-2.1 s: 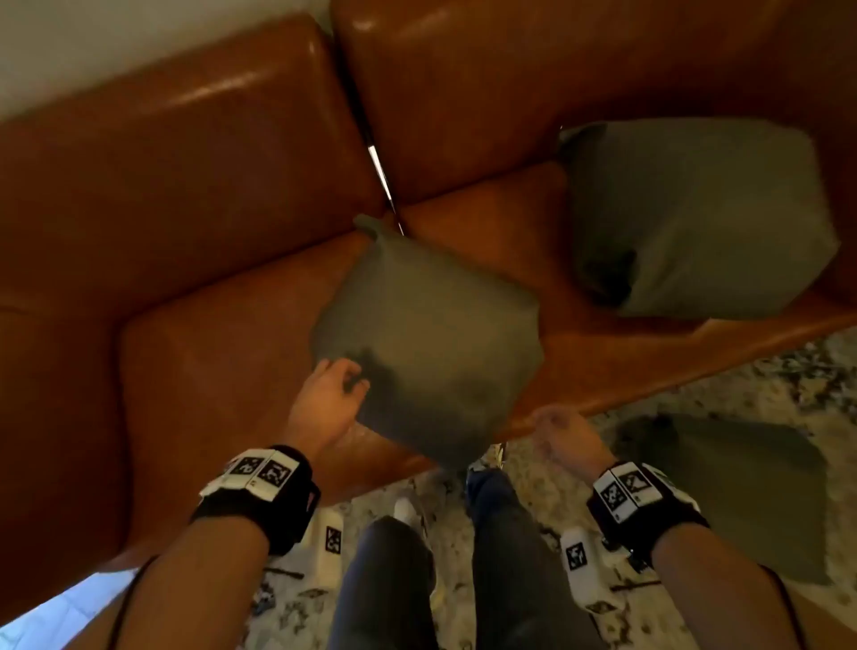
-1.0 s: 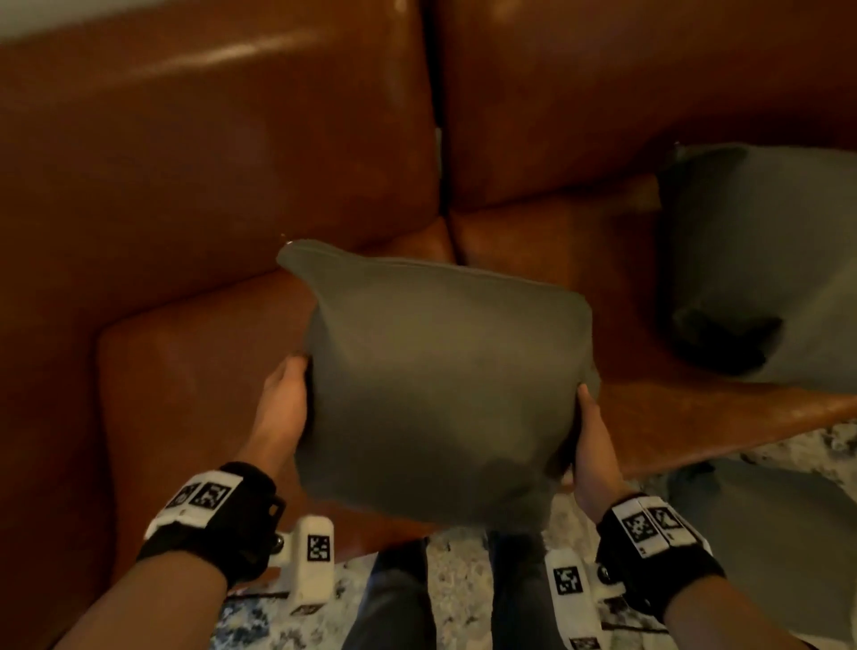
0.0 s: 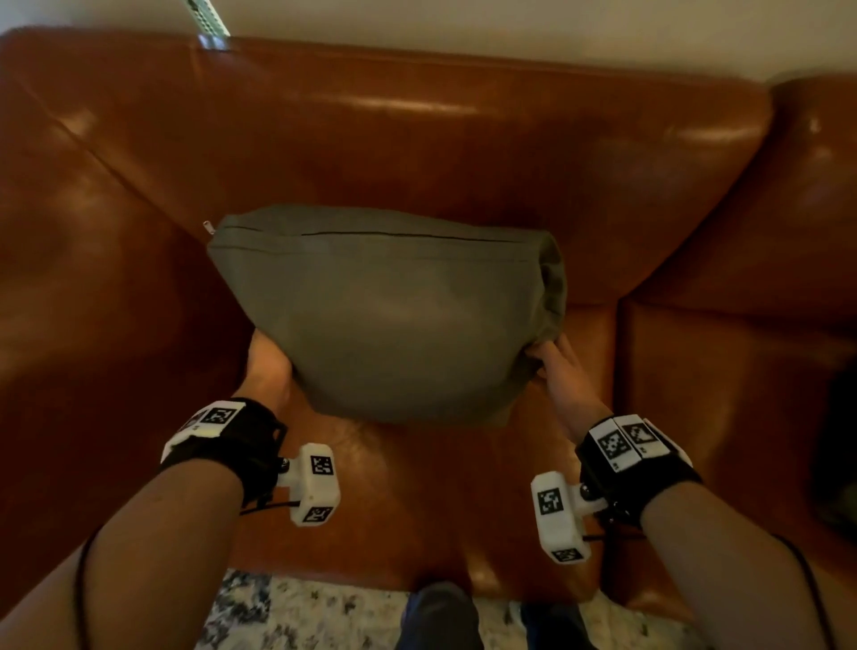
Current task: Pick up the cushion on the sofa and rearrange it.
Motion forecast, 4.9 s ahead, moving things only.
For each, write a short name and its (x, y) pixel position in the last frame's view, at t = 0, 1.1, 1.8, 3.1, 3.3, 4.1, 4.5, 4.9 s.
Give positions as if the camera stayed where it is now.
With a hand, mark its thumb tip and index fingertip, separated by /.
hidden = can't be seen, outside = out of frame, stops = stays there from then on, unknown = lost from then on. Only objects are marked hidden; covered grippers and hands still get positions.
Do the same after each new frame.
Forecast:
gray-green cushion: (838, 449) (838, 449) (838, 449) (807, 420) (745, 381) (690, 328) (710, 344) (710, 344)
left hand: (277, 310)/(296, 311) (643, 546)/(657, 564) outside outside (770, 420)/(754, 392) (654, 356)/(643, 330) (737, 517)/(759, 527) outside
right hand: (528, 345)/(532, 313) outside/(845, 644) outside outside outside outside outside outside

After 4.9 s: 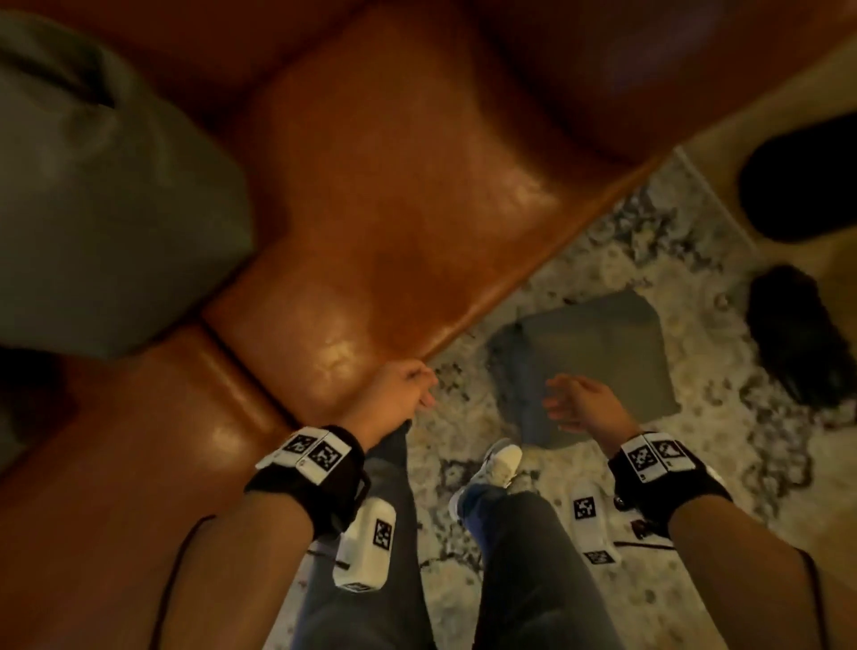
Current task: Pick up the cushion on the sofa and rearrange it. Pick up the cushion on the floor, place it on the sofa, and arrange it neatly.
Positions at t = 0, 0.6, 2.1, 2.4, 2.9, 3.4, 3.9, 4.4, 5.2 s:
gray-green cushion: (587, 362) (587, 362) (663, 372) (657, 303) (622, 133) (547, 144) (470, 79) (373, 2) outside
left hand: (431, 374)/(442, 388) (550, 409)/(553, 418) (545, 347)/(529, 345) (473, 355)/(486, 344) outside outside outside outside/(112, 33) outside
right hand: (561, 380)/(547, 387) (681, 452)/(670, 459) (774, 389)/(757, 380) (815, 299)/(835, 300) (671, 73)/(686, 68) (671, 91)/(694, 97) outside/(633, 8) outside outside

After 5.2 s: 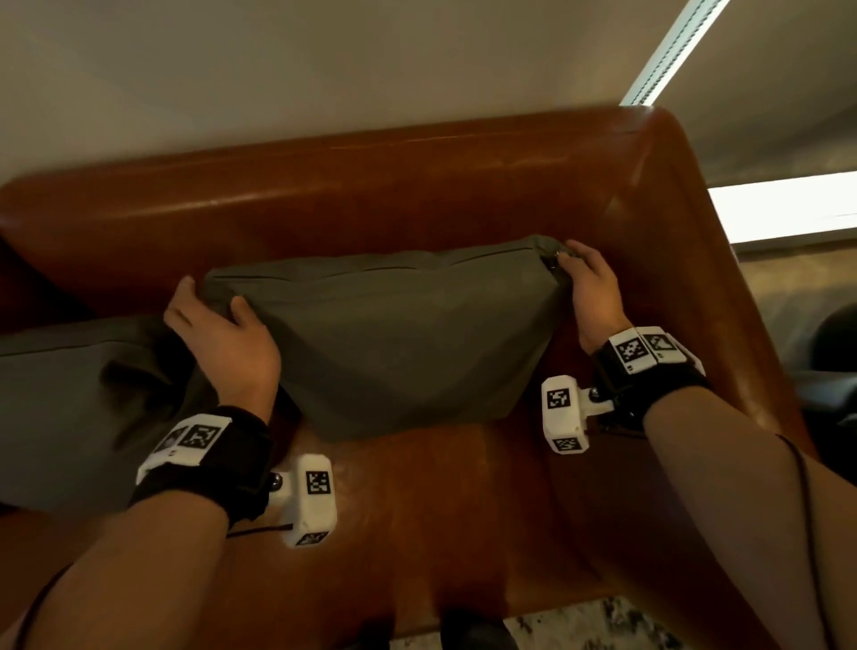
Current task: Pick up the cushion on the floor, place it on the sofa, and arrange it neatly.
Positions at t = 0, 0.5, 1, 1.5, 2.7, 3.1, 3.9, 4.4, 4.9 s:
gray-green cushion: (395, 335) (397, 314) (397, 315) (395, 315) (400, 335) (402, 342) (378, 352) (449, 351) (400, 338)
left hand: (239, 296)/(194, 277) (542, 252)/(534, 232) (557, 243)/(540, 233) (549, 241)/(547, 233) (457, 299)/(435, 256) (357, 314)/(322, 279) (493, 282)/(482, 221) (349, 285)/(281, 213) (502, 376)/(525, 337)
right hand: (563, 253)/(567, 239) (561, 252)/(569, 253) (568, 253)/(567, 261) (584, 243)/(595, 241) (476, 274)/(478, 231) (541, 274)/(588, 247) (597, 345)/(584, 345) (596, 377)/(589, 374) (579, 364)/(550, 363)

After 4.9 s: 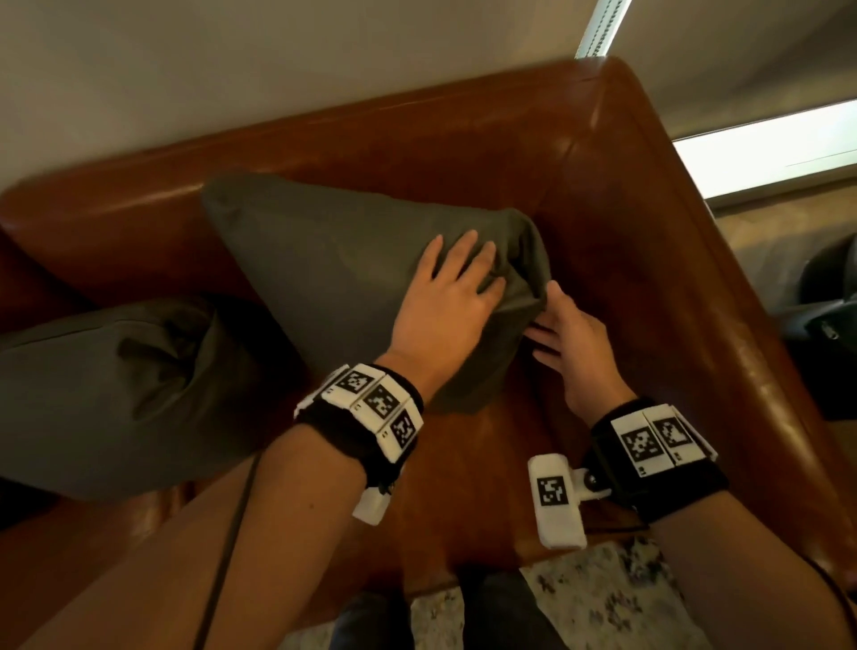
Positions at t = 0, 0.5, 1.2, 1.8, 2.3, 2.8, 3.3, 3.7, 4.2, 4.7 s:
gray-green cushion: (388, 284) (455, 266) (400, 298) (383, 307) (348, 320) (343, 325) (333, 330) stops
left hand: (485, 307)/(503, 270) (348, 234)/(339, 202) (291, 304)/(281, 287) (266, 278)/(268, 289) (233, 302)/(252, 310) (234, 282)/(254, 297) (236, 283)/(251, 290) (238, 286)/(241, 296) (218, 283)/(239, 296) (216, 288)/(237, 301)
right hand: (552, 285)/(529, 294) (574, 306)/(566, 308) (498, 280)/(517, 268) (240, 236)/(259, 237) (266, 248)/(265, 254) (266, 253)/(273, 258) (249, 266)/(258, 254) (250, 281)/(259, 274) (226, 273)/(243, 275) (225, 274)/(242, 277)

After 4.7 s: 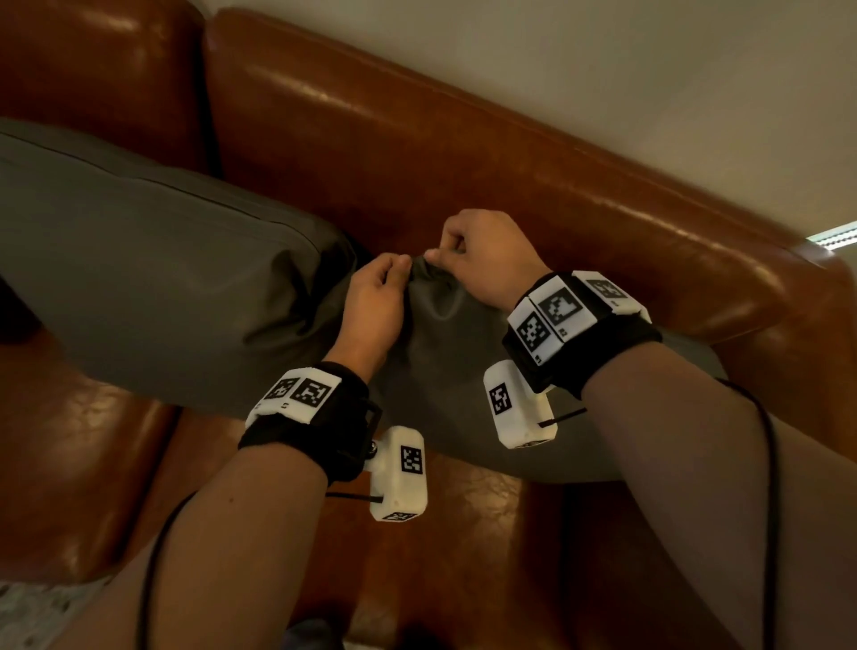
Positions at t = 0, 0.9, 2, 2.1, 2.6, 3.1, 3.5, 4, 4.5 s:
gray-green cushion: (509, 373) (505, 369) (535, 346) (539, 352) (564, 365) (607, 395) (620, 423) (638, 443) (620, 440)
left hand: (409, 254)/(421, 280) (405, 276)/(412, 283) (442, 230)/(434, 236) (420, 238)/(415, 231) (689, 335)/(680, 333) (740, 362)/(712, 343) (728, 378)/(709, 351) (706, 376)/(696, 387) (718, 381)/(714, 382)
right hand: (427, 246)/(448, 262) (417, 232)/(438, 263) (475, 261)/(473, 231) (496, 281)/(498, 251) (705, 382)/(708, 366) (691, 390)/(675, 403) (689, 400)/(692, 419) (708, 422)/(710, 415) (728, 408)/(705, 412)

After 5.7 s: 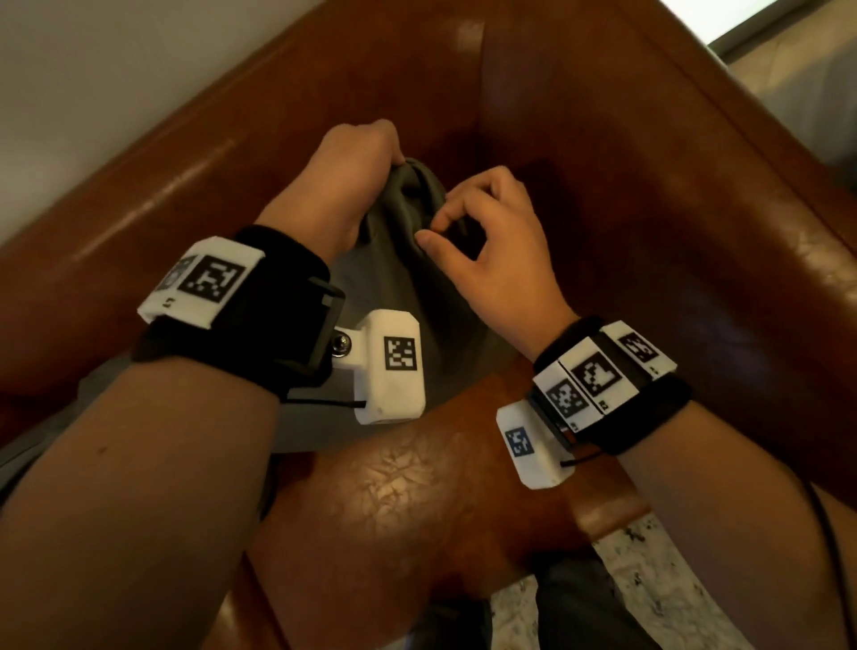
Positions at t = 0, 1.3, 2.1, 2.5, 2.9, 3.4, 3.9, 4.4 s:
gray-green cushion: (355, 322) (324, 333) (338, 319) (329, 324) (329, 327) (328, 319) (302, 334) (330, 310)
left hand: (401, 160)/(397, 160) (381, 145)/(396, 168) (372, 213)/(371, 219) (347, 246)/(341, 233) (318, 286)/(282, 255) (299, 261)/(274, 226) (167, 353)/(121, 338) (232, 394)/(245, 374)
right hand: (418, 233)/(434, 231) (411, 203)/(431, 200) (468, 159)/(461, 201) (483, 145)/(503, 129) (342, 262)/(340, 213) (302, 252)/(307, 202) (290, 274)/(294, 206) (281, 300)/(279, 235)

